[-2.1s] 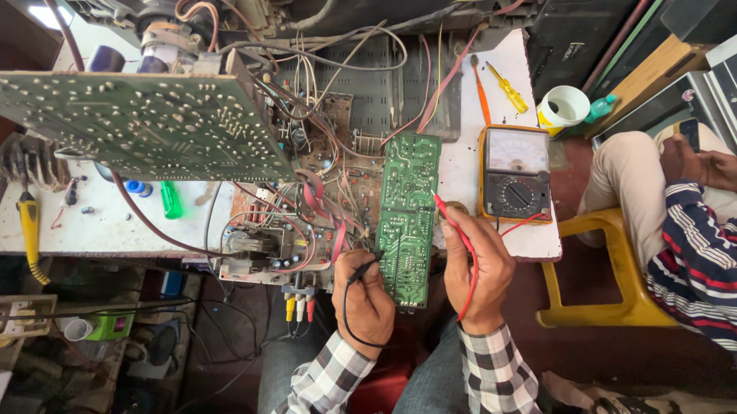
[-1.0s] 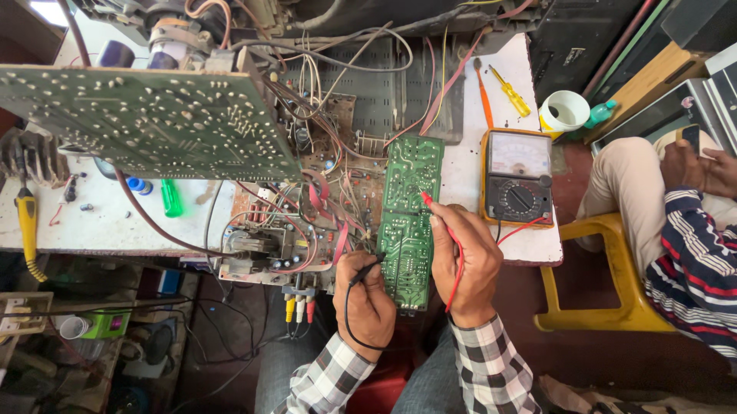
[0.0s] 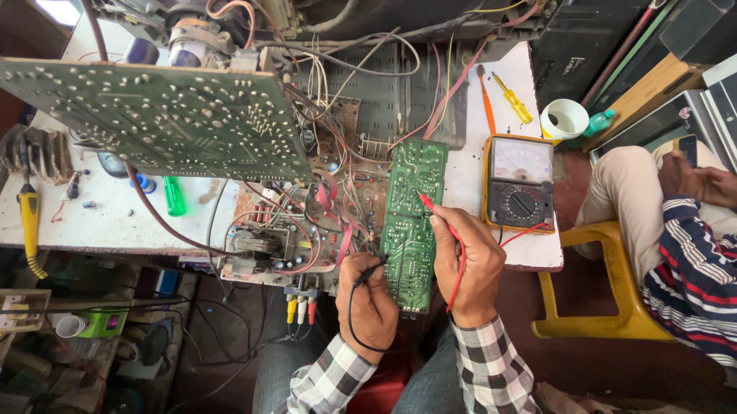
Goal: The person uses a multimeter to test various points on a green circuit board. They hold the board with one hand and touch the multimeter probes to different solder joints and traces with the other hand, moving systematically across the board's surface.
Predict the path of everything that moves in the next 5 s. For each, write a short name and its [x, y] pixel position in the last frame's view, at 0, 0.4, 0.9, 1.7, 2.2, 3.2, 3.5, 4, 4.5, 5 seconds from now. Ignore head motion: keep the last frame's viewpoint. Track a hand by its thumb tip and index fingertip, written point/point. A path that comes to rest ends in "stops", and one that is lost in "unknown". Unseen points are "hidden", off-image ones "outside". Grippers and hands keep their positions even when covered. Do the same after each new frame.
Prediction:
red multimeter probe: [433, 208] [437, 208] [442, 198] [437, 192] [459, 207] [440, 215] [440, 212] stops
right hand: [435, 218]/[439, 206] [438, 216]/[442, 205] [443, 208]/[447, 195] [440, 198]/[442, 188] [468, 218]/[467, 206] [445, 224]/[448, 214] [444, 223]/[448, 212] [441, 221]/[444, 209] stops

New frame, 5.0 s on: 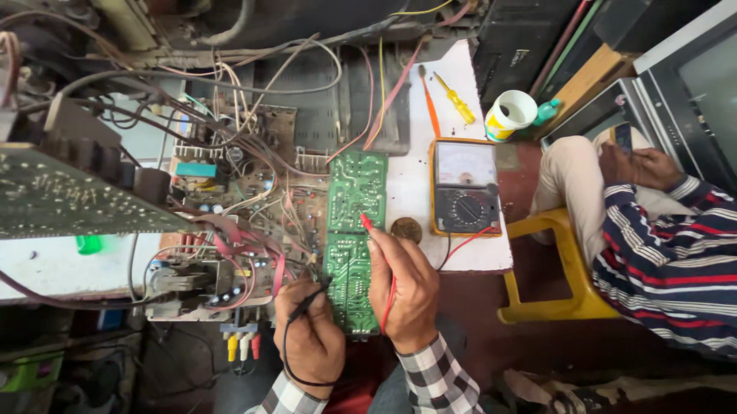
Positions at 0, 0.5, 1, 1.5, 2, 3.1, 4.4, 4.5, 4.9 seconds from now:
red multimeter probe: [372, 230] [383, 232] [377, 212] [368, 201] [383, 203] [377, 205] [405, 234] [402, 238] [408, 250]
black multimeter probe: [306, 302] [306, 299] [310, 298] [309, 298] [308, 299] [309, 297] [306, 297] [305, 298] [303, 288]
right hand: [374, 243]/[376, 229] [391, 247]/[391, 235] [383, 224]/[383, 209] [371, 214]/[373, 199] [391, 220]/[391, 202] [384, 220]/[382, 204] [411, 248]/[414, 235] [409, 250]/[412, 237] [419, 270]/[418, 253]

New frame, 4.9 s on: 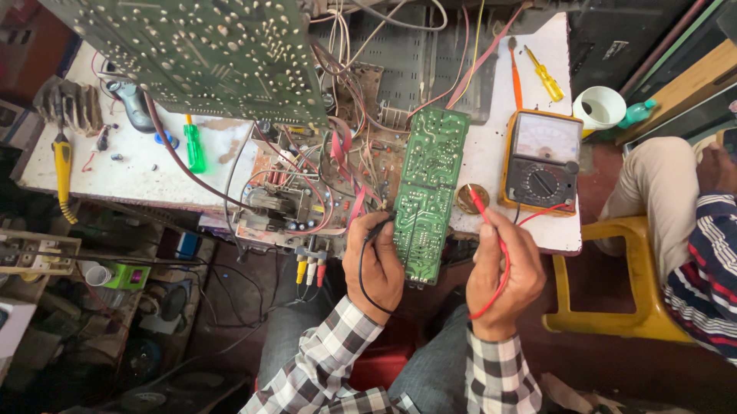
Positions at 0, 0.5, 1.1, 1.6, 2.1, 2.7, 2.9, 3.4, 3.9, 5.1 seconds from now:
narrow green circuit board: [430, 194] [429, 195] [433, 194] [433, 191] [459, 197] [460, 191] stops
red multimeter probe: [481, 207] [462, 255] [462, 254] [464, 253] [490, 241] [494, 219] [499, 208] [492, 199] [478, 186] [474, 183]
black multimeter probe: [377, 229] [377, 227] [385, 204] [385, 198] [416, 143] [457, 122] [460, 119] stops
left hand: [386, 227]/[384, 216] [387, 227]/[386, 217] [398, 205]/[400, 198] [394, 199]/[391, 187] [425, 144]/[426, 137] [462, 128]/[467, 122] stops
right hand: [490, 227]/[491, 212] [433, 280]/[451, 263] [431, 279]/[451, 261] [447, 276]/[454, 263] [479, 262]/[481, 250] [495, 240]/[502, 230] [500, 228]/[503, 215] [499, 211]/[499, 200] [482, 200]/[483, 187] [477, 198]/[480, 183]

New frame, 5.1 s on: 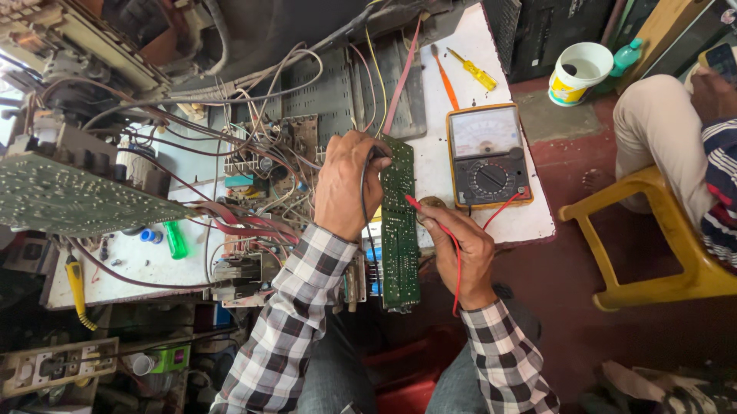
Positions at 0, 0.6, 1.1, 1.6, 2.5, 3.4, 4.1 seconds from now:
narrow green circuit board: [398, 222] [390, 212] [392, 216] [372, 227] [388, 217] [385, 223] [381, 224]
red multimeter probe: [419, 207] [424, 208] [452, 221] [457, 225] [371, 282] [343, 279] [335, 286]
black multimeter probe: [374, 151] [372, 247] [413, 283] [371, 297] hidden [455, 251] [441, 292]
left hand: [379, 160]/[384, 153] [381, 245]/[385, 233] [411, 289]/[417, 269] [385, 286]/[375, 266] [380, 294]/[382, 277] [353, 275]/[349, 267] [344, 275]/[347, 269]
right hand: [427, 220]/[426, 205] [434, 218]/[434, 205] [468, 234]/[463, 223] [474, 235]/[469, 224] [368, 337]/[370, 282] [460, 273]/[457, 254] [422, 282]/[430, 266]

